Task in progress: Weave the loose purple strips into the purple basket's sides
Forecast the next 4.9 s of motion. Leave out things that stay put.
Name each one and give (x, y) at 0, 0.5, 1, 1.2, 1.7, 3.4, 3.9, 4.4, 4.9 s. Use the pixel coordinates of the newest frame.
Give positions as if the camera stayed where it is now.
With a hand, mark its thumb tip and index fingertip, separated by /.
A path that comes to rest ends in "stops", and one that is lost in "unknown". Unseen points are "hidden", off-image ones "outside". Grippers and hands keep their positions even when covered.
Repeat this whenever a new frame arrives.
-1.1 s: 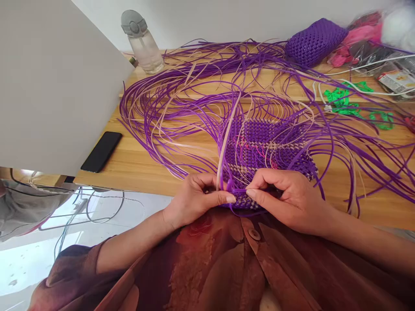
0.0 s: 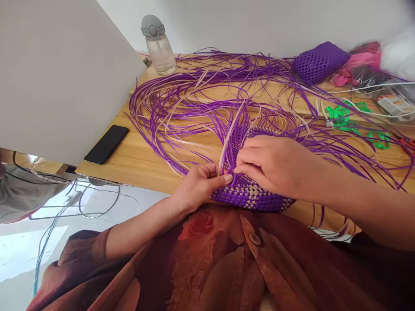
purple and beige woven basket: (261, 175) (258, 173) (263, 163) (260, 168) (261, 166) (266, 175) (265, 173) (265, 172) (269, 164)
purple plastic weaving strip: (233, 173) (231, 170) (257, 210) (240, 175) (230, 176) hidden (192, 167) (195, 174) (222, 191)
beige plastic strip: (228, 136) (228, 137) (225, 138) (224, 138) (224, 137) hidden (235, 127) (232, 128) (214, 140)
left hand: (238, 177)/(233, 180) (238, 179)/(235, 180) (237, 178)/(230, 181) (237, 180)/(228, 183) (237, 183)/(234, 181) (237, 183)/(228, 185) (232, 187)/(230, 182) (231, 189)/(225, 188) (230, 185)/(220, 185)
right hand: (240, 166)/(246, 172) (234, 165)/(235, 163) (273, 225)/(269, 221) (245, 175)/(246, 177) (234, 172)/(227, 167) unknown

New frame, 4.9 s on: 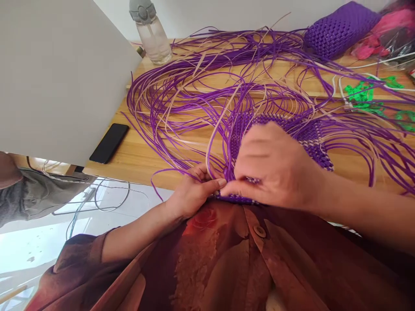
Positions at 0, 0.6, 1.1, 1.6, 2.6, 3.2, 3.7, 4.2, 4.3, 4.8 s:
purple and beige woven basket: (276, 157) (273, 158) (271, 158) (272, 158) (272, 161) (265, 169) (266, 165) (269, 165) (268, 168) (266, 169)
purple plastic weaving strip: (224, 188) (235, 188) (234, 190) (231, 189) (232, 193) (236, 138) (241, 127) (217, 152) (228, 145) (222, 158)
beige plastic strip: (214, 134) (208, 133) (207, 134) (206, 133) (216, 132) (219, 127) (218, 131) (222, 120) (213, 125) (217, 125)
left hand: (232, 182)/(222, 182) (228, 175)/(217, 176) (228, 176)/(218, 178) (227, 173)/(217, 176) (232, 182)/(230, 184) (235, 177)/(230, 182) (230, 189)/(229, 182) (228, 184)/(220, 177) (227, 181)/(218, 176) (231, 180)/(221, 177)
right hand: (221, 187)/(237, 177) (234, 190)/(244, 195) (241, 192)/(247, 198) (230, 196)/(233, 192) (233, 205)/(241, 213) (233, 117)/(243, 124) (246, 107)/(258, 119) (219, 158)/(225, 164) (226, 145)/(234, 156) (229, 154)/(217, 152)

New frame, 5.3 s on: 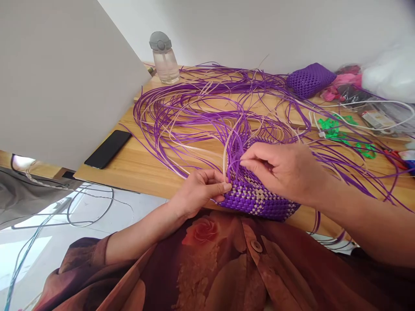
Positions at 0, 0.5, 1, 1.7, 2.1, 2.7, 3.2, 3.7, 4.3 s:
purple and beige woven basket: (261, 181) (267, 173) (261, 180) (260, 183) (256, 177) (264, 172) (266, 175) (268, 175) (263, 172)
purple plastic weaving strip: (237, 166) (241, 215) (248, 226) (255, 218) (229, 175) (232, 183) (243, 190) (255, 173) (246, 186)
beige plastic strip: (226, 145) (226, 142) (222, 142) (226, 134) (229, 140) (227, 146) (228, 146) (225, 141) (223, 142)
left hand: (235, 187)/(228, 187) (236, 188)/(229, 190) (234, 187)/(225, 186) (233, 189)/(220, 178) (231, 187)/(222, 168) (235, 194)/(225, 185) (235, 184)/(227, 187) (237, 173)/(226, 178) (236, 174)/(225, 177)
right hand: (249, 162)/(245, 164) (233, 193)/(217, 179) (235, 171)/(223, 178) (222, 167)/(223, 171) (241, 170)/(236, 179) (249, 188)/(239, 194) (253, 188)/(244, 191) (250, 206)/(245, 205) (269, 211)/(252, 207)

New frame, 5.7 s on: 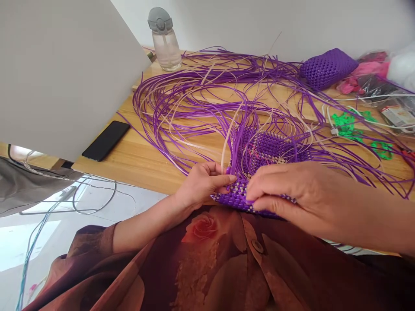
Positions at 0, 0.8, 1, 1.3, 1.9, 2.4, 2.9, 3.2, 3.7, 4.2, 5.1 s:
purple and beige woven basket: (266, 171) (269, 175) (270, 177) (267, 176) (267, 177) (266, 177) (268, 173) (265, 176) (264, 180) (266, 175) (263, 179)
purple plastic weaving strip: (252, 199) (273, 180) (277, 177) (249, 176) (260, 179) (260, 179) (236, 174) (225, 168) (230, 162) (263, 201) (230, 172)
beige plastic strip: (227, 138) (225, 138) (226, 138) (226, 136) (226, 135) (226, 135) (229, 134) (220, 134) (219, 135) (221, 136) (223, 136)

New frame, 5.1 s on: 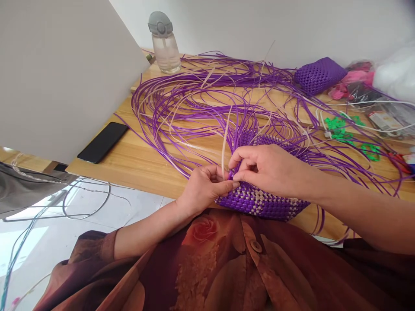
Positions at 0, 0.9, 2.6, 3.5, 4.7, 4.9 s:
purple and beige woven basket: (265, 180) (264, 180) (272, 183) (275, 178) stops
purple plastic weaving strip: (233, 174) (232, 175) (187, 159) (176, 151) (223, 167) (229, 169)
beige plastic strip: (225, 138) (225, 139) hidden (232, 126) (218, 134) (217, 134)
left hand: (241, 185)/(228, 183) (240, 187)/(227, 183) (239, 183)/(227, 184) (237, 178)/(230, 175) (235, 180)/(226, 180) (235, 180)/(227, 180)
right hand: (238, 175)/(233, 173) (236, 177)/(231, 175) (223, 168)/(225, 164) (216, 168)/(221, 172) unknown

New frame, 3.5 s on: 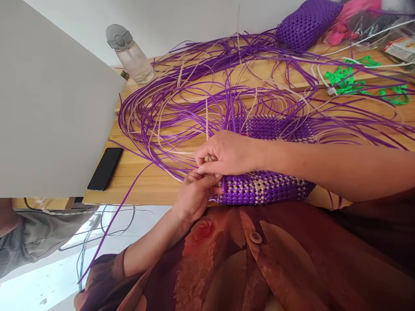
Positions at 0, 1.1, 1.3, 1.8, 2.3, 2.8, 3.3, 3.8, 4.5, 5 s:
purple and beige woven basket: (267, 164) (270, 164) (270, 166) (269, 164) (269, 156) (269, 159) (271, 159) (266, 165) (270, 163) (268, 174)
purple plastic weaving strip: (156, 164) (210, 165) (218, 165) (222, 169) (222, 172) (227, 184) (226, 185) (218, 151) hidden hidden
beige plastic strip: (207, 121) (194, 134) (193, 135) (191, 134) (181, 137) (177, 138) (190, 143) (191, 143) (201, 139) (193, 138)
left hand: (225, 174)/(221, 171) (225, 177)/(217, 179) (225, 176)/(217, 178) (223, 174)/(216, 177) (223, 170)/(216, 173) (222, 170)/(214, 172) (228, 176)/(225, 181) (229, 177)/(224, 182) (228, 179)/(216, 162) (226, 174)/(215, 178)

